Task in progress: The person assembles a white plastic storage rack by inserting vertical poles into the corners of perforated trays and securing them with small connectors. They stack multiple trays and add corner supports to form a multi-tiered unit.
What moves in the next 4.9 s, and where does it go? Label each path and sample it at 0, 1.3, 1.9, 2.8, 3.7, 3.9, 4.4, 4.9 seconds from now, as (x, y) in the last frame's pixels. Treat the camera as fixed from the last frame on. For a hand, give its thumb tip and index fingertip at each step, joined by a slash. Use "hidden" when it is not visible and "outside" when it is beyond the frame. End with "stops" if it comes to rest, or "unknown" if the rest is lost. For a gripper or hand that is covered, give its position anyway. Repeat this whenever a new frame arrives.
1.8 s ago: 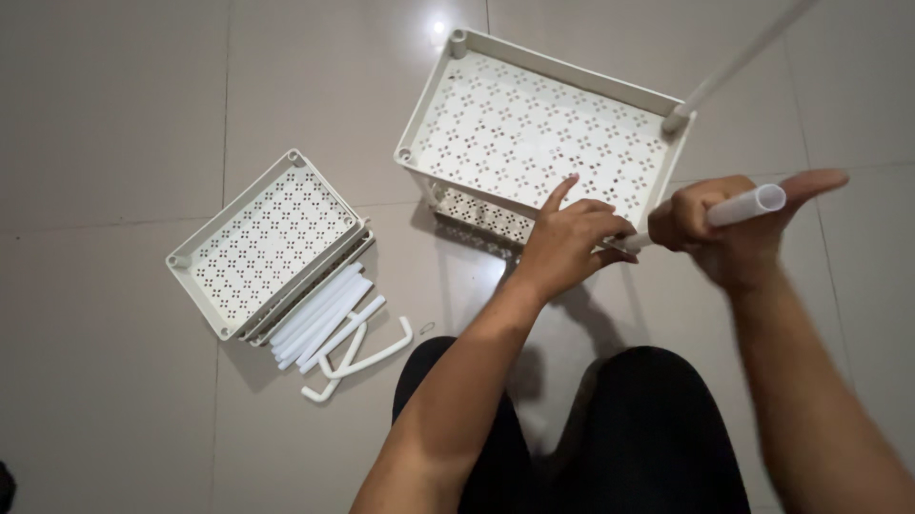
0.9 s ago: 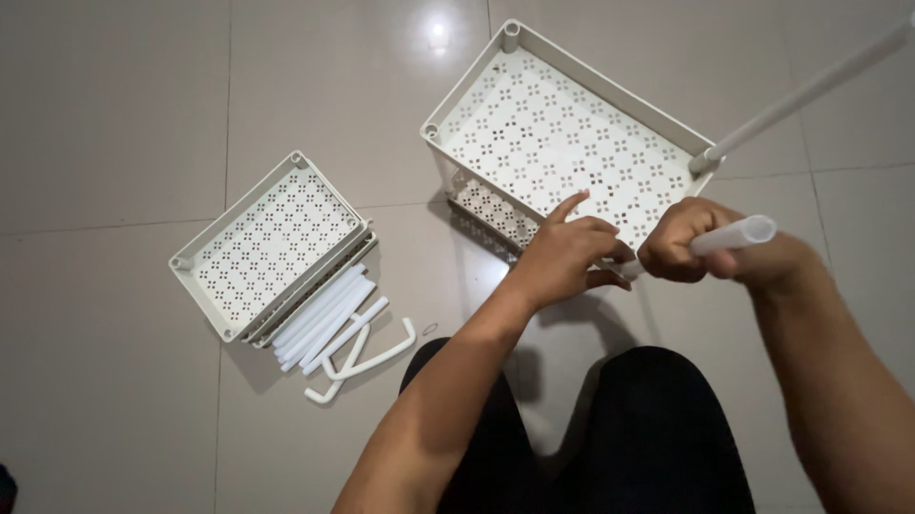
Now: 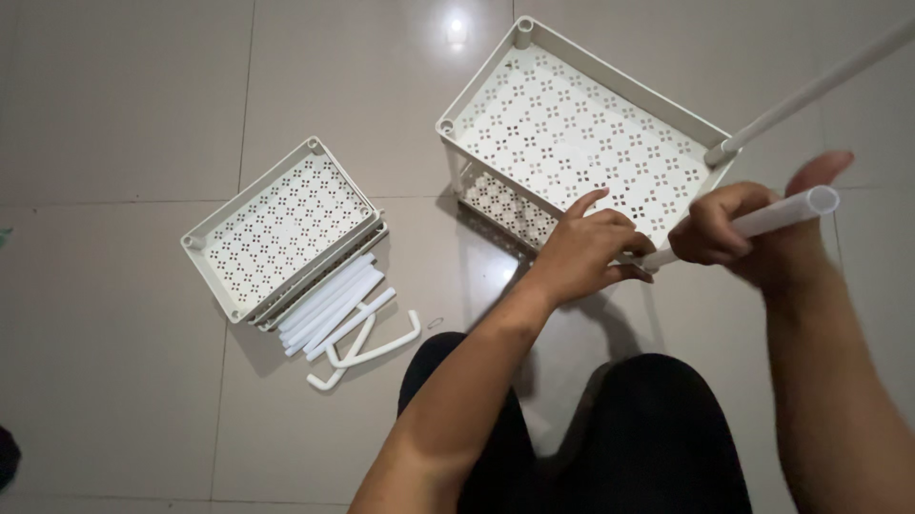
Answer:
white plastic pole: (741, 228) (737, 217) (736, 222) (701, 202) (730, 174) (739, 135) (516, 224) (421, 279)
white perforated tray: (583, 140) (586, 134) (585, 135) (561, 130) (540, 143) (544, 151) (579, 137) (579, 137)
left hand: (647, 281)/(646, 253) (643, 273)/(634, 253) (643, 270)/(637, 250) (636, 262)/(625, 240) (617, 263)/(617, 244) (621, 274)/(621, 254) (508, 217)/(493, 179) (342, 311)/(330, 289)
right hand: (861, 161)/(751, 242) (764, 176)/(703, 247) (778, 213)/(692, 256) (740, 188)/(668, 239) (740, 159)/(698, 234) (768, 138)/(696, 208) (585, 247)/(568, 233) (525, 244)/(523, 231)

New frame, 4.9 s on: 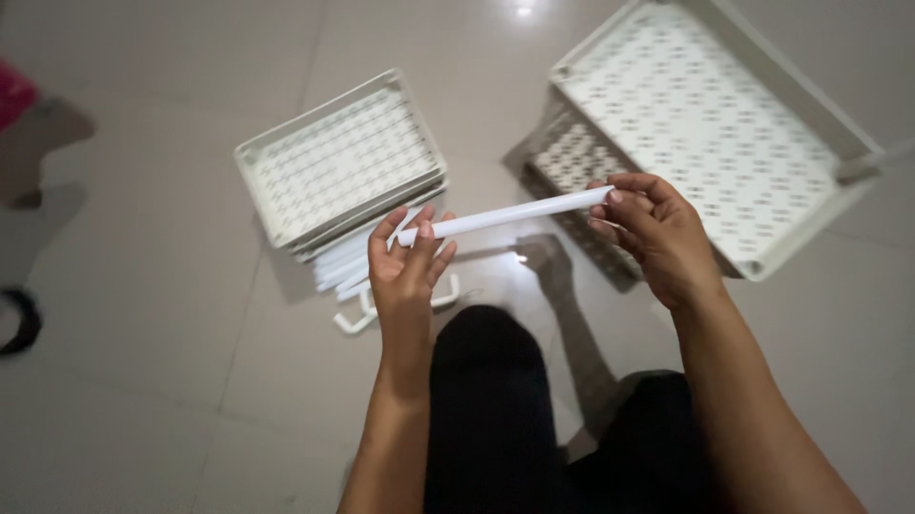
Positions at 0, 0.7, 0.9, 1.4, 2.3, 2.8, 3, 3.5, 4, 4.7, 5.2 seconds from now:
white plastic pole: (506, 214) (390, 260) (387, 266) hidden hidden hidden hidden hidden hidden hidden hidden
white plastic pole: (895, 153) hidden hidden hidden outside outside outside outside outside outside outside
white perforated tray: (708, 126) (708, 126) (708, 126) (708, 126) (642, 117) (685, 108) (699, 110) (699, 95) (708, 93) (725, 98) (740, 93)
wheeled tray with four poles: (593, 174) (593, 174) (593, 174) (593, 174) (614, 173) (637, 148) (647, 150) (665, 139) stops
left hand: (424, 231)/(410, 210) (348, 292)/(334, 282) (340, 299)/(322, 292) (443, 251)/(438, 235) (739, 232)/(772, 199) (790, 239)/(819, 204) (771, 234)/(809, 214) (769, 224)/(804, 207) (771, 228)/(800, 214) (774, 235)/(797, 220) (778, 242)/(798, 226)
right hand: (618, 200)/(616, 186) (439, 242)/(443, 226) (439, 238)/(449, 226) (656, 233)/(657, 211) outside outside outside outside outside outside/(913, 206) outside

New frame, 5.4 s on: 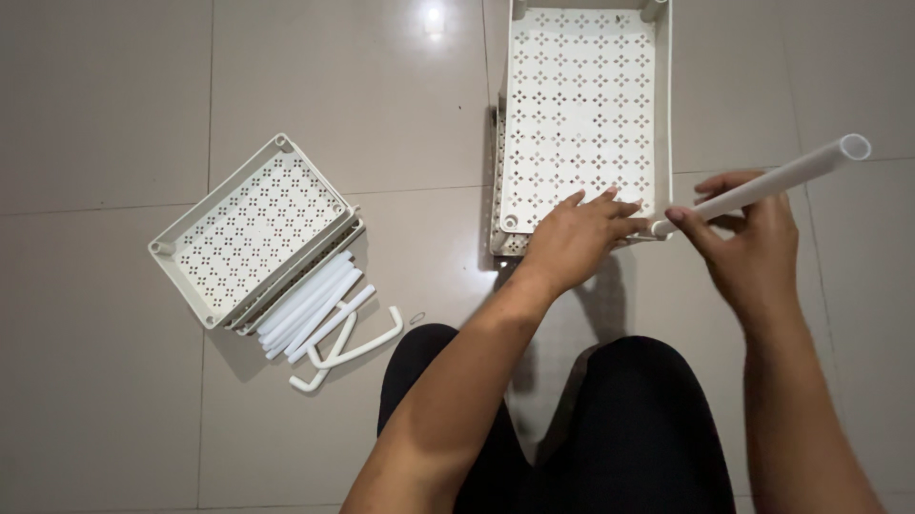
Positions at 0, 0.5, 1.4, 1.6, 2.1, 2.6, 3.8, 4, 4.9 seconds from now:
white plastic pole: (758, 187) (752, 192) (758, 190) (753, 189) (759, 188) (759, 186) (658, 165) (524, 242) (352, 329)
white perforated tray: (586, 111) (583, 112) (587, 109) (583, 110) (586, 111) (584, 111) (596, 134) stops
left hand: (627, 237)/(646, 219) (625, 234)/(644, 221) (626, 234)/(645, 220) (624, 234)/(644, 218) (627, 236)/(644, 222) (623, 232)/(644, 218) (613, 245)/(626, 185) (508, 239)/(506, 212) (317, 355)/(318, 350)
right hand: (672, 208)/(705, 190) (685, 217)/(688, 199) (684, 221)/(681, 193) (664, 225)/(678, 207) (673, 230)/(669, 206) (674, 226)/(670, 205) (629, 267)/(613, 240) (587, 299)/(576, 281) (392, 290)/(391, 281)

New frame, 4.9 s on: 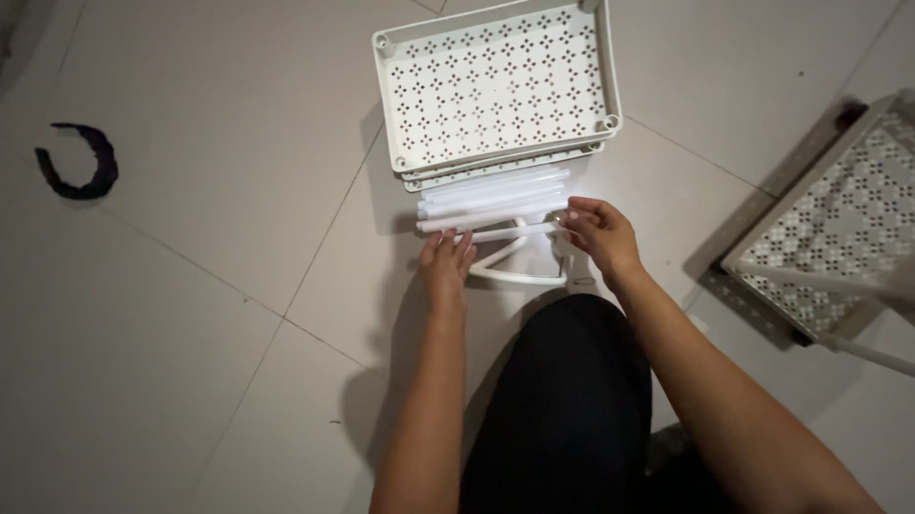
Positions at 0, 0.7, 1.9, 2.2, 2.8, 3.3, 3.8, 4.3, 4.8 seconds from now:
wheeled tray with four poles: (841, 221) (841, 221) outside outside outside outside outside outside (887, 207)
left hand: (447, 238)/(445, 231) (818, 308)/(820, 262) outside outside outside outside outside outside outside
right hand: (571, 216)/(569, 205) outside outside outside outside outside outside outside outside

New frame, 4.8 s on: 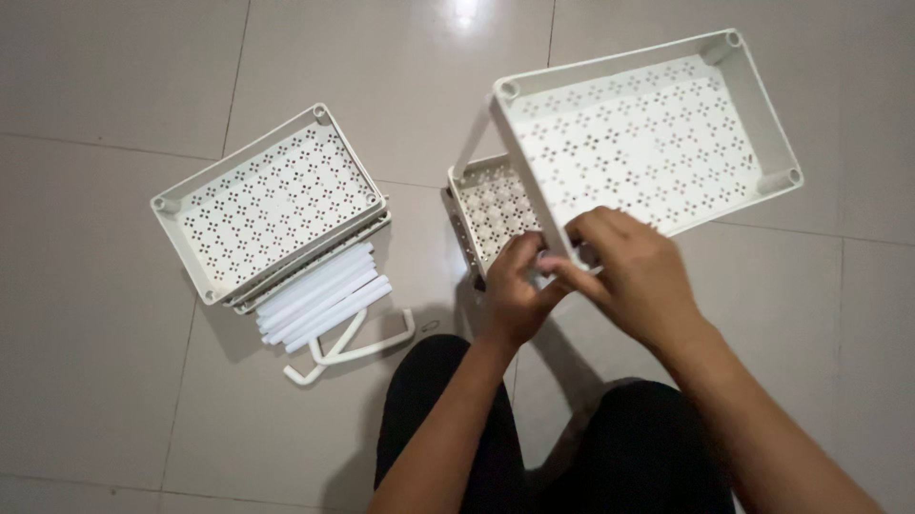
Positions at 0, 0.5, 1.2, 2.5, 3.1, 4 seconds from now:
white perforated tray: (643, 150) (587, 148) (603, 139) (575, 187) (579, 191) (550, 272)
wheeled tray with four poles: (512, 214) (550, 239) (565, 260) (611, 293) (618, 298) (628, 311)
left hand: (579, 279)/(561, 249) (467, 238)/(460, 212) (689, 244)/(683, 185) (656, 286)/(640, 270) (636, 304)/(631, 287) (681, 228)/(658, 159)
right hand: (544, 268)/(572, 239) (706, 231)/(730, 203) (673, 236)/(665, 223) (705, 173)/(699, 146) (691, 157)/(666, 162) (648, 208)/(624, 210)

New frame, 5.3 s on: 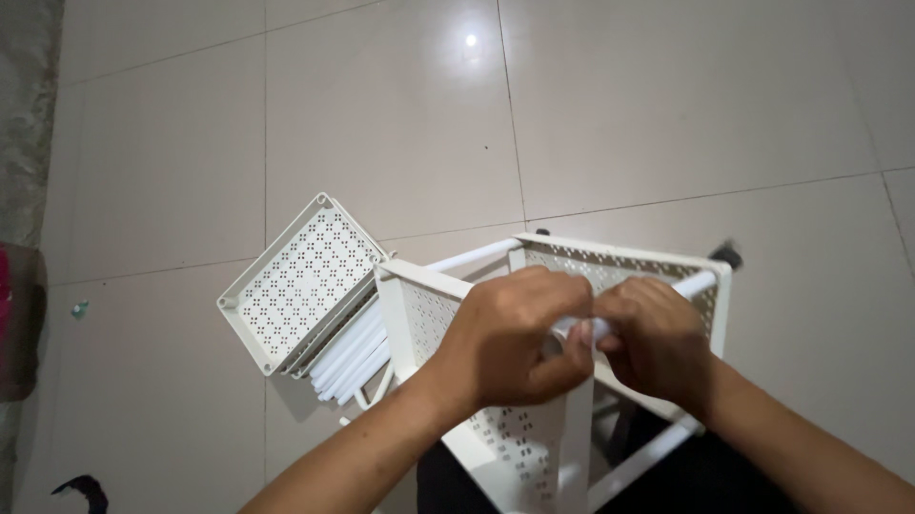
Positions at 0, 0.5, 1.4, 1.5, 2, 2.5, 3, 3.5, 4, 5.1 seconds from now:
white perforated tray: (486, 378) (439, 406) (394, 346) (389, 342) (323, 372) (329, 295) (330, 247) (299, 252) stops
wheeled tray with four poles: (622, 314) (644, 369) (600, 302) (600, 302) (600, 302) (600, 302) (600, 302) (600, 302) (600, 302) (610, 326)
left hand: (583, 324)/(573, 324) (455, 345)/(457, 335) (278, 230)/(306, 275) (242, 244)/(285, 271) (151, 422)/(210, 385) (246, 430)/(279, 396) (277, 348)/(289, 348) (338, 322)/(334, 324) (485, 324)/(488, 299) (624, 410)/(596, 373)
right hand: (583, 331)/(592, 300) (686, 299)/(658, 313) (713, 223)/(694, 215) (678, 259)/(654, 241) (471, 372)/(478, 290) (417, 304)/(433, 273) (403, 232)/(420, 209) (400, 287)/(412, 248) (556, 345)/(539, 328) (713, 331)/(680, 361)

